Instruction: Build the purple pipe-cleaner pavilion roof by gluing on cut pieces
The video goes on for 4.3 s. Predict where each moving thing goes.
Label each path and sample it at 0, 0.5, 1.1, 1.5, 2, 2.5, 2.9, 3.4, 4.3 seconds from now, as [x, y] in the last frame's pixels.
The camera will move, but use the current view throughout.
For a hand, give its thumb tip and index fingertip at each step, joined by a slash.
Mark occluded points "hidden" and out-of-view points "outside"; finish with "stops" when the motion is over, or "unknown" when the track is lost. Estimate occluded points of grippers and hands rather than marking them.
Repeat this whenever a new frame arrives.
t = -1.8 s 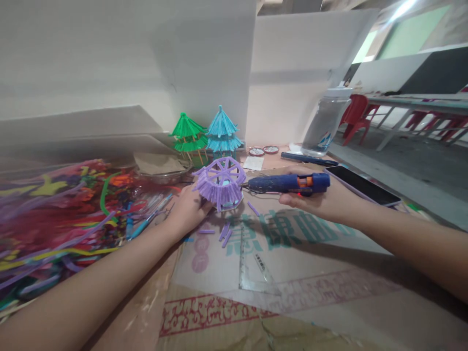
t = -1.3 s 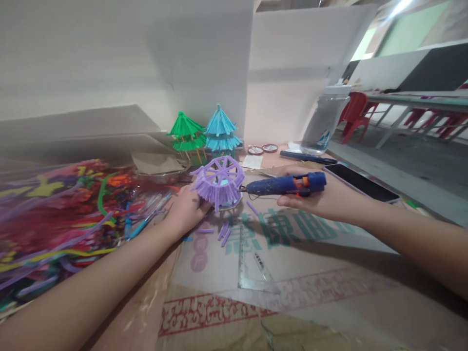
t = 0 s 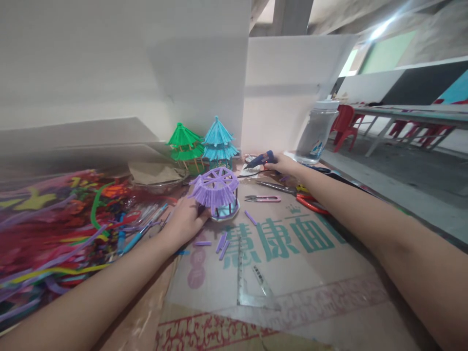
short purple pipe-cleaner piece: [251, 217] [251, 217] [250, 190] [242, 198] [239, 203] [238, 203] [239, 207] [237, 206] hidden
left hand: [210, 208]/[210, 203] [211, 207]/[214, 200] [211, 208]/[214, 201] [208, 209]/[214, 196] [208, 208]/[213, 196] [207, 209]/[213, 196] [207, 209]/[214, 196] stops
right hand: [263, 168]/[264, 164] [253, 216]/[258, 210] [251, 199]/[256, 202] [241, 207]/[250, 212] [237, 210]/[246, 216] [236, 210]/[245, 215] [240, 205]/[243, 222] [236, 209]/[244, 223] [242, 222]/[229, 189]

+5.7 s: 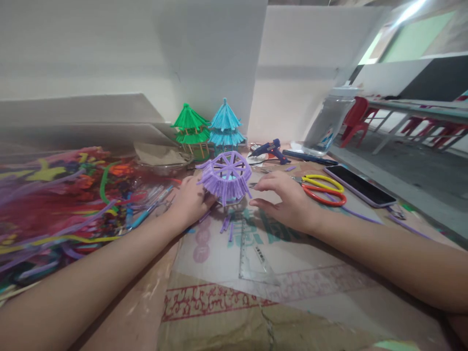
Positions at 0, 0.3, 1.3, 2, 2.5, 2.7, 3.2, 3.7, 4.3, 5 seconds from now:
right hand: [251, 203]/[255, 193] [250, 196]/[250, 194] [253, 197]/[256, 191] [251, 181]/[251, 193] [248, 198]/[250, 187] [249, 196]/[251, 186] [251, 190]/[248, 186] stops

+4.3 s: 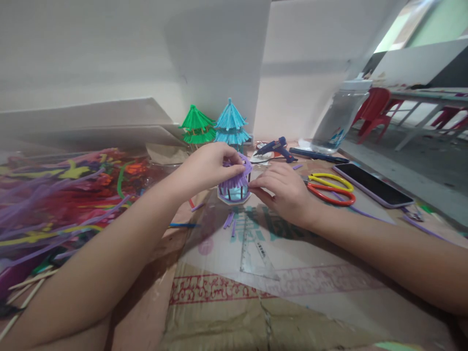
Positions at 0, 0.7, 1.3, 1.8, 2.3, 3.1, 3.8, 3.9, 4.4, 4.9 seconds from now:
purple pipe-cleaner pavilion: [234, 179] [234, 179] [232, 178] [235, 181] [237, 179] [237, 179] [242, 169] [240, 169] [242, 168] [246, 173]
left hand: [243, 168]/[240, 172] [243, 168]/[240, 171] [225, 160]/[220, 164] [241, 179]/[248, 168] [238, 173]/[242, 171] [245, 171]/[243, 173] [225, 147]/[223, 149] [216, 143]/[215, 146] [219, 155]/[217, 158] [231, 163]/[225, 169]
right hand: [251, 188]/[249, 188] [253, 187]/[250, 187] [253, 185]/[250, 180] [250, 188]/[248, 192] [250, 189]/[252, 192] [252, 189]/[252, 193] [254, 183]/[253, 186] [254, 184]/[253, 187] [261, 179]/[256, 180] [262, 178]/[253, 169]

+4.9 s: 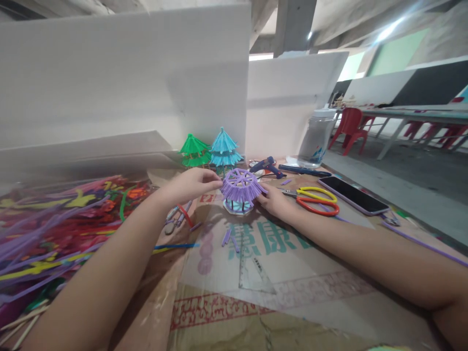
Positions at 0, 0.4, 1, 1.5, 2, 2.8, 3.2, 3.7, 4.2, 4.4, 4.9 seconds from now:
left hand: [225, 184]/[221, 189] [224, 182]/[219, 190] [221, 210]/[224, 210] [223, 208]/[224, 211] [224, 209]/[223, 212] [216, 208]/[221, 211] [208, 202]/[214, 205] [237, 206]/[233, 181] [234, 205]/[235, 189] stops
right hand: [255, 194]/[246, 187] [253, 194]/[245, 190] [253, 199]/[248, 199] [250, 201]/[250, 205] [250, 201]/[250, 205] [250, 202]/[250, 205] [250, 201]/[249, 205] [250, 202]/[247, 204] stops

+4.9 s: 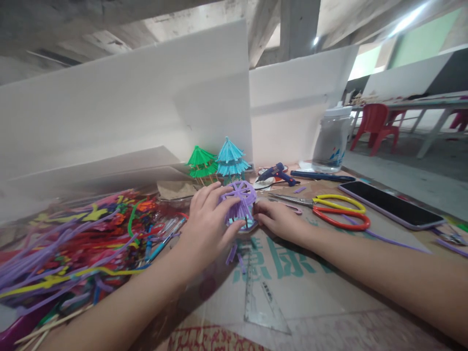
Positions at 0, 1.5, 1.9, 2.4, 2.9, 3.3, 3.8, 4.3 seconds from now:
left hand: [239, 217]/[239, 202] [229, 209]/[239, 208] [228, 209]/[240, 205] [228, 209]/[239, 204] [228, 209]/[237, 204] [213, 194]/[209, 207] [230, 221]/[229, 216] unknown
right hand: [258, 216]/[255, 220] [254, 217]/[254, 227] [253, 217]/[253, 226] [252, 217]/[256, 226] [252, 216]/[256, 227] [260, 208]/[253, 211] [261, 204]/[252, 202] [257, 209]/[251, 213]

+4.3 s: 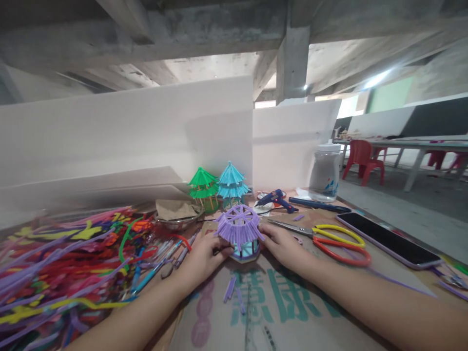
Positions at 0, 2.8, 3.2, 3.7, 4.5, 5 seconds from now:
long purple pipe cleaner: hidden hidden [247, 217] [315, 205] [270, 185] [269, 179]
right hand: [258, 236]/[251, 240] [258, 237]/[255, 239] [267, 218]/[267, 218] [289, 210]/[276, 232] [334, 152]/[318, 166] [368, 144]/[352, 143]

